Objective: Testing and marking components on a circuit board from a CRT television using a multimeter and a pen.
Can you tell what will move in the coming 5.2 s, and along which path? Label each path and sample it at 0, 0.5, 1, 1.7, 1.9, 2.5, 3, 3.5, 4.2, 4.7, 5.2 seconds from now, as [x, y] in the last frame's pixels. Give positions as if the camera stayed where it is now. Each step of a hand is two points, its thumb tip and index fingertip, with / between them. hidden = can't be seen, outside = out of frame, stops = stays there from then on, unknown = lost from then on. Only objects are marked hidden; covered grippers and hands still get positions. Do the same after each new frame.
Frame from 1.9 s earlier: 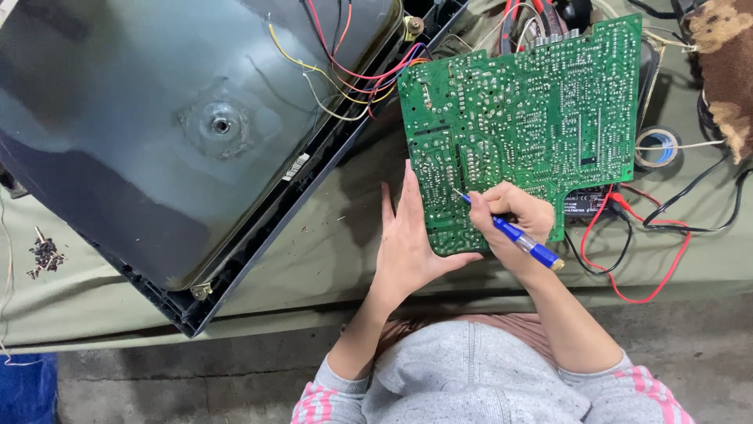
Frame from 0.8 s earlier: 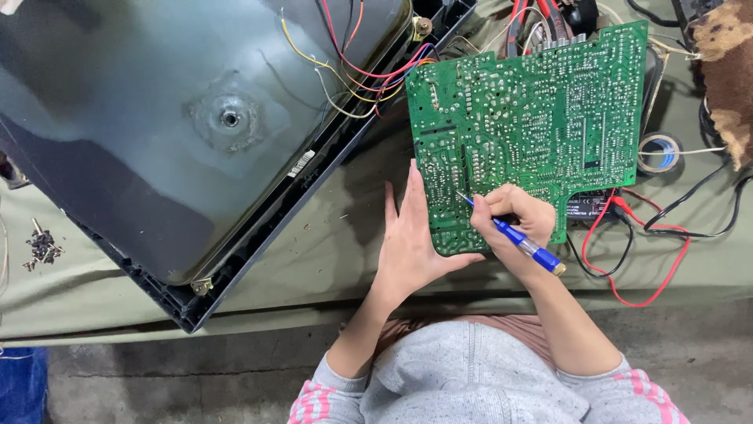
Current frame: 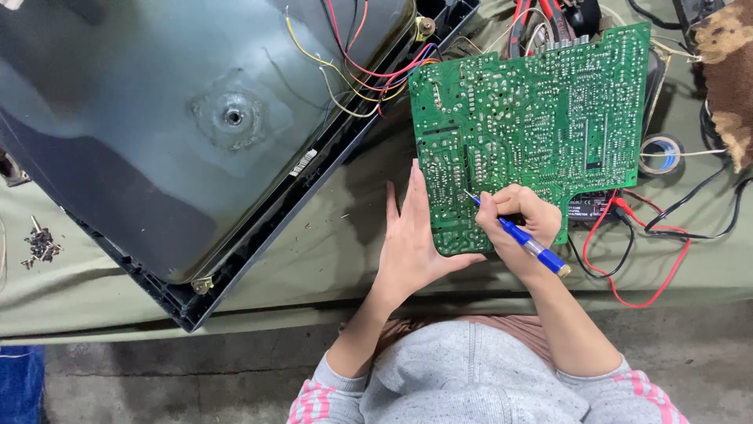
blue pen-style tester screwdriver: [520, 236] [520, 235] [514, 240] [505, 246] [505, 246] [507, 245] stops
right hand: [480, 195]/[496, 219] [480, 195]/[498, 219] [469, 205]/[490, 217] [469, 206]/[486, 223] [469, 206]/[486, 225] [475, 203]/[490, 225] [472, 205]/[488, 226] [478, 201]/[492, 224] [473, 203]/[489, 223] [479, 198]/[492, 223] [479, 199]/[493, 224]

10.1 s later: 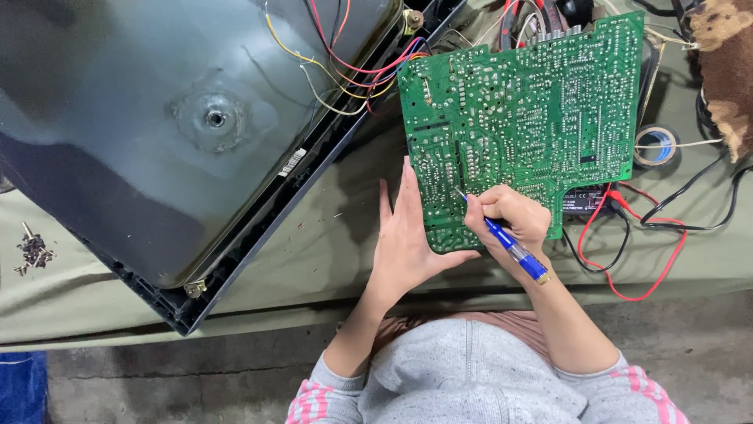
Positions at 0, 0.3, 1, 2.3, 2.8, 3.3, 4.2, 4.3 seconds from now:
blue pen-style tester screwdriver: [505, 239] [504, 240] [484, 248] stops

